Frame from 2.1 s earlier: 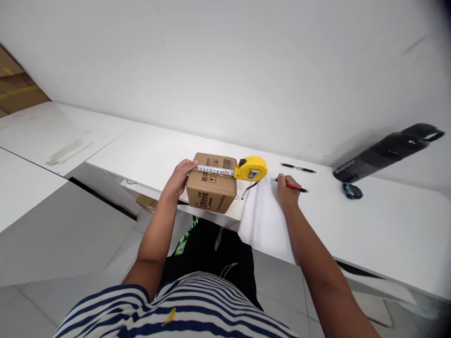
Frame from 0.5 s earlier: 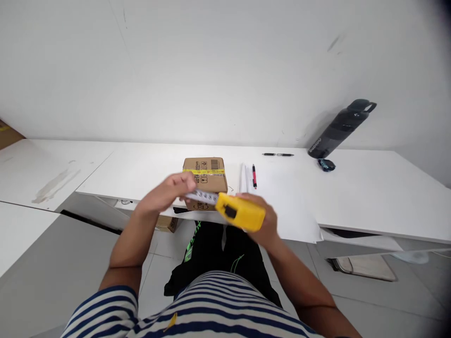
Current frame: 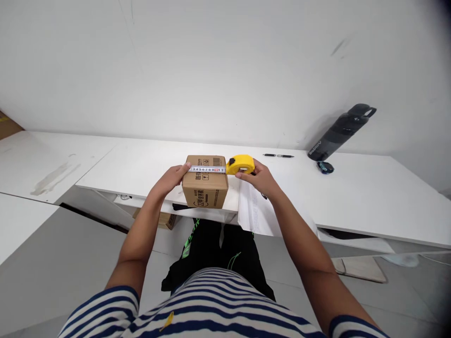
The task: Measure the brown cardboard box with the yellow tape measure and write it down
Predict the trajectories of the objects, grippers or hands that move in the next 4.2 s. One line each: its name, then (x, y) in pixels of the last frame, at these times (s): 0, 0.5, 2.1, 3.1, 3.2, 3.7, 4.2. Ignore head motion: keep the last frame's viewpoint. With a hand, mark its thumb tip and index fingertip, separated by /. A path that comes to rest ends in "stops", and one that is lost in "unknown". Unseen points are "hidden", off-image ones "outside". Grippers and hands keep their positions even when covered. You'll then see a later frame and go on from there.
yellow tape measure: (241, 165) (239, 175) (234, 176) (247, 168) (241, 167) (244, 176) (228, 215)
left hand: (190, 163)/(187, 178) (188, 154)/(183, 167) unknown
right hand: (236, 176)/(237, 165) (227, 188)/(236, 174) (224, 183)/(238, 165) (244, 176)/(248, 154) (239, 176)/(242, 154) (242, 188)/(246, 168) (237, 234)/(238, 206)

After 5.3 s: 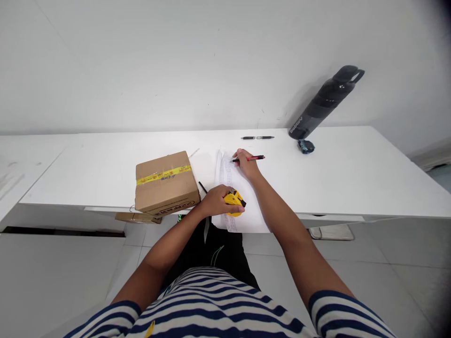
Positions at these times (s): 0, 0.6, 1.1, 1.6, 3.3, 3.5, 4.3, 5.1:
yellow tape measure: (235, 202) (235, 203) (235, 201) (235, 202) (235, 220) (212, 245) (160, 224) (197, 166)
red pen: (250, 158) (250, 158) (250, 157) (251, 158) (245, 176) stops
left hand: (244, 210)/(233, 203) (245, 210)/(233, 202) (245, 210)/(233, 201) (245, 210)/(233, 202) (249, 243)/(236, 210) (217, 288)/(217, 220) (52, 218)/(94, 205) (148, 182)/(133, 171)
right hand: (236, 149)/(235, 161) (236, 156)/(244, 163) (236, 156)/(244, 163) (237, 156)/(243, 163) (262, 211)/(246, 185) unknown

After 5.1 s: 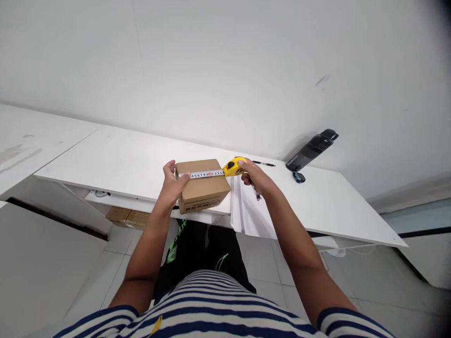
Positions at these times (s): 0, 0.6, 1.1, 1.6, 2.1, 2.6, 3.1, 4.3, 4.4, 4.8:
brown cardboard box: (202, 185) (202, 185) (203, 177) (204, 177) (195, 181) (197, 186) (197, 186) (196, 168) (196, 162) (196, 162)
yellow tape measure: (235, 167) (228, 186) (202, 207) (199, 192) (219, 188) (227, 185) (221, 190) (250, 205) (249, 205) (234, 215)
left hand: (190, 173)/(175, 161) (184, 166)/(178, 167) (213, 148)/(209, 140) (221, 159)/(215, 161) (209, 159)/(203, 160) (196, 158)/(189, 169) (198, 159)/(191, 167) (183, 193)/(154, 182) (183, 192)/(158, 181) (227, 216)/(219, 209)
right hand: (238, 160)/(233, 161) (227, 184)/(233, 176) (191, 219)/(199, 195) (191, 201)/(202, 179) (217, 197)/(224, 176) (228, 191)/(230, 177) (219, 197)/(226, 178) (261, 202)/(248, 204) (258, 203)/(247, 205) (242, 214)/(232, 207)

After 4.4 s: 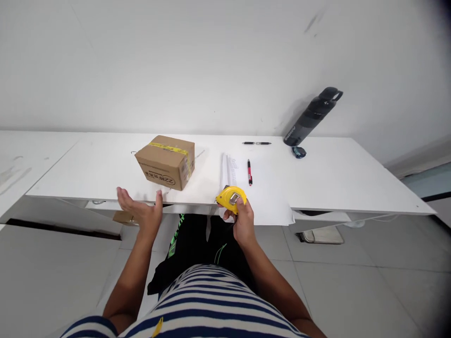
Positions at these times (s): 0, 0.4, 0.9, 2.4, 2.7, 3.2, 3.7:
brown cardboard box: (166, 161) (166, 161) (166, 161) (166, 163) (155, 151) (186, 172) (178, 169)
yellow tape measure: (231, 198) (213, 212) (213, 211) (222, 238) (208, 234) (213, 214) (206, 203)
left hand: (163, 194)/(130, 188) (205, 214)/(201, 206) (214, 220)/(211, 206) (167, 170)/(151, 153) (147, 148)/(137, 144) (175, 173)/(164, 177) (193, 196)/(185, 200)
right hand: (239, 196)/(231, 197) (218, 211)/(213, 203) (208, 217)/(211, 201) (216, 245)/(221, 224) (203, 245)/(205, 225) (209, 228)/(210, 205) (197, 223)/(200, 185)

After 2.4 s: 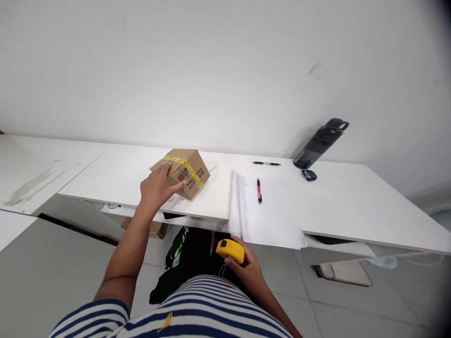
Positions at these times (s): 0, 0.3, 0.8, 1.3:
brown cardboard box: (184, 173) (175, 162) (200, 182) (196, 178)
yellow tape measure: (230, 251) (217, 244) (224, 223) (219, 211)
left hand: (184, 179)/(171, 164) (169, 159)/(160, 155) (192, 182)/(180, 185) (208, 202)/(199, 207)
right hand: (225, 257)/(230, 238) (212, 254)/(214, 235) (220, 235)/(222, 214) (210, 228)/(215, 193)

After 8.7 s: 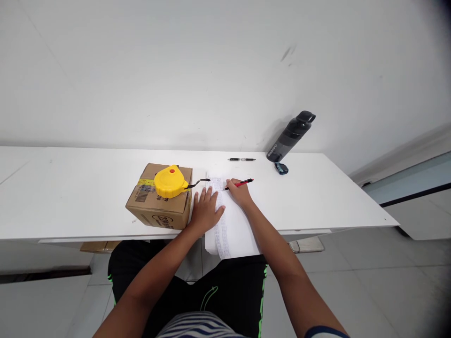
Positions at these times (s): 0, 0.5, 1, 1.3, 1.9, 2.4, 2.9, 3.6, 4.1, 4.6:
brown cardboard box: (160, 199) (160, 199) (160, 199) (160, 199) (160, 199) (160, 199) (160, 199) (160, 199) (160, 199) (177, 218)
yellow tape measure: (171, 181) (171, 181) (171, 181) (171, 181) (162, 187) (179, 196) (197, 184) (205, 184) (214, 185) (222, 212)
red pen: (240, 183) (241, 184) (242, 183) (233, 188) (219, 198) hidden hidden hidden hidden hidden
right hand: (227, 181)/(228, 189) (228, 181)/(229, 189) (230, 179)/(229, 189) (227, 181)/(224, 184) (153, 206)/(159, 173) (193, 178)/(174, 178) (180, 202)/(195, 177) (194, 197)/(201, 181) (202, 196)/(217, 179) (204, 219)/(225, 205)

